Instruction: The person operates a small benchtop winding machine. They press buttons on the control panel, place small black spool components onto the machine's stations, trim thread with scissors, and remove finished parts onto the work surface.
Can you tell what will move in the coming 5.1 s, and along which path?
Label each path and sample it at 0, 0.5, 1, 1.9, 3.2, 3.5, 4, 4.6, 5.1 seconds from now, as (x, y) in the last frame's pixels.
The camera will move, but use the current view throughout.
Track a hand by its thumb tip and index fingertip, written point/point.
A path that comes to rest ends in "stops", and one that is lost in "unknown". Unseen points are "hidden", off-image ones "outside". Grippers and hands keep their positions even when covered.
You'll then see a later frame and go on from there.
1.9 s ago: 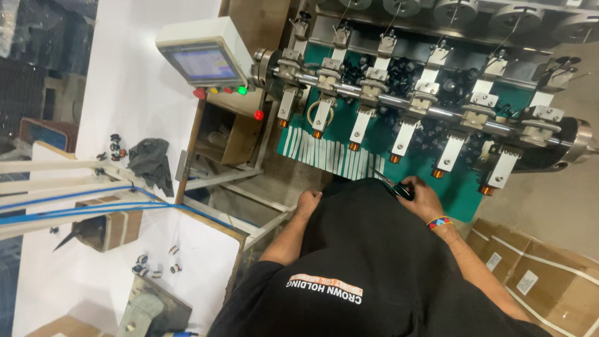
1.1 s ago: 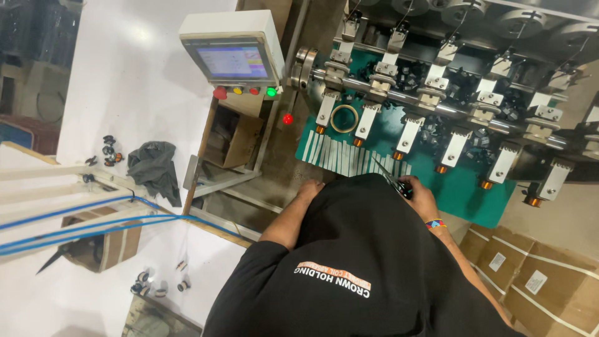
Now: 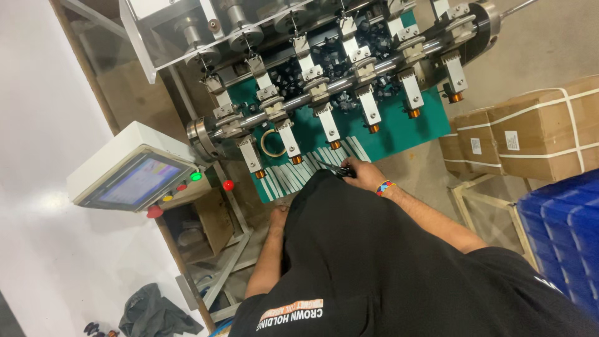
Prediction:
black-handled scissors: (340, 170) (344, 173) (361, 169) outside (581, 10) outside (490, 9) (524, 37) (415, 31)
left hand: (295, 198)/(294, 204) (298, 198)/(297, 200) (315, 198)/(308, 200) (468, 49)/(463, 51) outside outside outside outside (373, 24)/(364, 30)
right hand: (345, 179)/(344, 165) (348, 179)/(348, 165) (363, 177)/(364, 164) outside outside outside (508, 18)/outside (543, 46)/(508, 29) (433, 40)/(415, 13)

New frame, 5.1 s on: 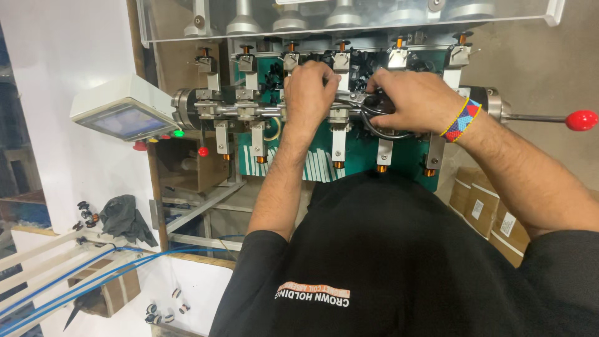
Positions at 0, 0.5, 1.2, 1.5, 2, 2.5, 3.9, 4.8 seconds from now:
black-handled scissors: (365, 105) (380, 155) (301, 105) (297, 137) (276, 122) (243, 102) (199, 119) hidden
left hand: (338, 76)/(329, 79) (357, 74)/(353, 73) (281, 78)/(277, 81) (268, 69)/(264, 68) (252, 79)/(252, 78) (228, 77)/(223, 81) (167, 68)/(165, 68) (224, 86)/(220, 84)
right hand: (375, 121)/(374, 87) (387, 171)/(381, 142) (310, 124)/(311, 90) (304, 151)/(300, 124) (283, 144)/(284, 108) (249, 116)/(250, 89) (207, 132)/(203, 108) (378, 134)/(394, 126)

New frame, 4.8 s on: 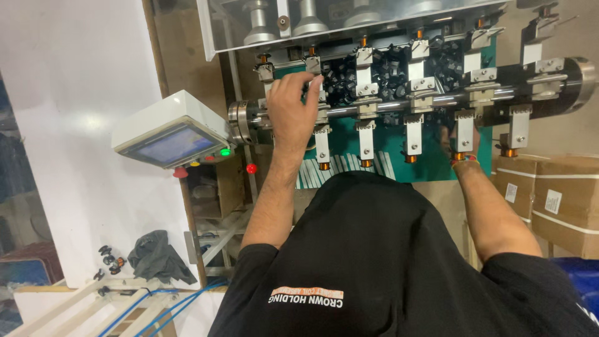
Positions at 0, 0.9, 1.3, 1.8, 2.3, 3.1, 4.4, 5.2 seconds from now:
black spool with copper winding: (510, 153) (510, 153) (510, 153) (511, 154) (443, 204) (358, 228) (381, 207) (391, 200)
white tape strip: hidden hidden (392, 170) (392, 170) (392, 170) (392, 170) (395, 167) (389, 198)
left hand: (320, 81)/(313, 80) (533, 134)/(565, 120) (526, 169)/(516, 168) (503, 177)/(493, 183) (438, 225)/(447, 205) (349, 229)/(359, 215) (388, 219)/(380, 201) (387, 218)/(394, 203)
right hand: (440, 122)/(456, 112) (493, 194)/(492, 187) (507, 189)/(503, 182) (523, 151)/(502, 158) (444, 189)/(448, 212) (370, 213)/(370, 214) (399, 160)/(403, 155) (393, 209)/(396, 193)

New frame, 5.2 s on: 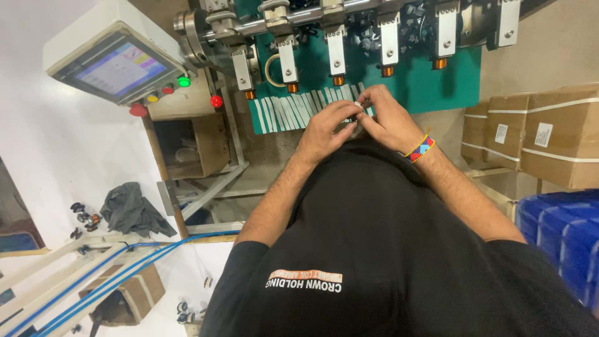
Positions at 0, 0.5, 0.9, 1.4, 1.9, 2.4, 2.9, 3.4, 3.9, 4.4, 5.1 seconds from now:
black spool with copper winding: (358, 109) (337, 114) (339, 123) (365, 119) (429, 99) (433, 85) (438, 71) stops
black spool with copper winding: (440, 64) (440, 64) (440, 64) (440, 64) (440, 64) (440, 64) (433, 68) (365, 113) (355, 96) (381, 98) (345, 115)
white tape strip: (360, 116) (348, 119) (336, 123) (367, 119) hidden hidden hidden hidden hidden hidden hidden
left hand: (353, 124)/(357, 102) (323, 115)/(333, 106) (328, 121)/(339, 110) (369, 128)/(370, 95) (447, 86)/(458, 67) (407, 72)/(400, 72) (413, 95)/(407, 84) (355, 129)/(367, 109) (351, 106)/(351, 83) (378, 108)/(376, 87) (348, 123)/(338, 106)
right hand: (360, 115)/(363, 98) (349, 118)/(351, 115) (345, 111)/(348, 106) (377, 114)/(377, 110) (434, 99)/(436, 93) (442, 85)/(442, 72) (443, 60)/(431, 79) (370, 97)/(376, 124) (368, 130)/(363, 132) (381, 121)/(379, 131) (365, 78)/(362, 76)

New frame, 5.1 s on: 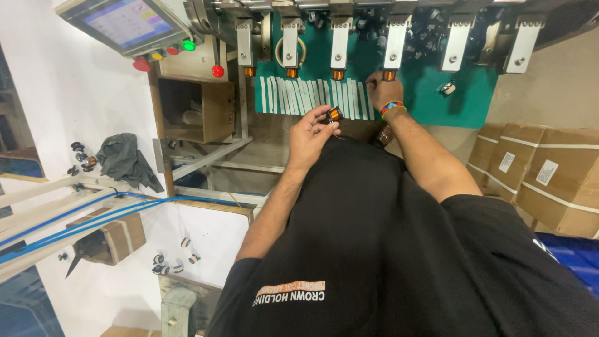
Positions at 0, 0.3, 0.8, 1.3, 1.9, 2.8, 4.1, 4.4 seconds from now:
black spool with copper winding: (333, 115) (332, 105) (342, 113) (338, 114) (352, 112) (434, 96) stops
black spool with copper winding: (389, 75) (389, 75) (389, 75) (389, 75) (389, 75) hidden (334, 116) (324, 87)
white tape strip: (370, 101) (342, 126) (336, 141) (341, 122) (357, 116) hidden hidden hidden
left hand: (334, 124)/(329, 105) (331, 115)/(326, 97) (331, 127)/(339, 111) (323, 115)/(336, 107) (348, 129)/(353, 89) (409, 50)/(405, 37) (324, 126)/(333, 105) (324, 98)/(326, 76)
right hand: (368, 81)/(366, 79) (349, 125)/(349, 118) (340, 121)/(347, 103) (346, 124)/(348, 121) (363, 111)/(364, 105) (436, 97)/(440, 87) (346, 99)/(343, 129) (337, 122)/(331, 127)

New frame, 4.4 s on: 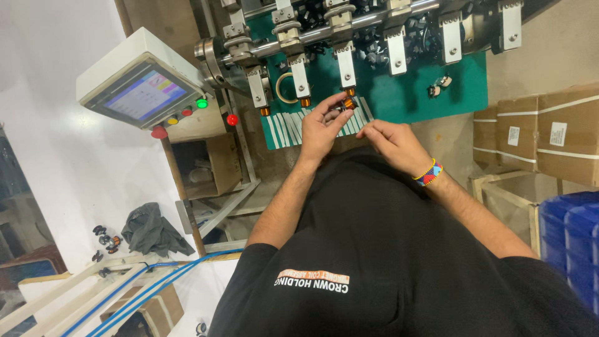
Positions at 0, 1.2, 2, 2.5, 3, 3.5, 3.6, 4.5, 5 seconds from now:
black spool with copper winding: (348, 104) (343, 127) (351, 119) (357, 117) (371, 119) (396, 112) (402, 121) (420, 88) (420, 88)
black spool with copper winding: (350, 92) (350, 92) (350, 92) (350, 92) (350, 92) (350, 92) (350, 92) (350, 92) (358, 125)
white tape strip: (367, 109) hidden (361, 133) (364, 130) (372, 111) (389, 114) (395, 124) hidden hidden
left hand: (351, 114)/(346, 94) (348, 134)/(338, 121) (352, 131)/(348, 100) (354, 125)/(357, 109) (375, 128)/(379, 103) (406, 116)/(393, 92) (407, 118)/(392, 104) (320, 107)/(318, 109) (343, 138)/(343, 117)
right hand: (370, 132)/(363, 139) (378, 102)/(375, 92) (359, 123)/(356, 109) (372, 141)/(372, 141) (394, 107)/(397, 95) (415, 120)/(408, 102) (414, 126)/(408, 110) (369, 113)/(364, 103) (365, 114)/(361, 136)

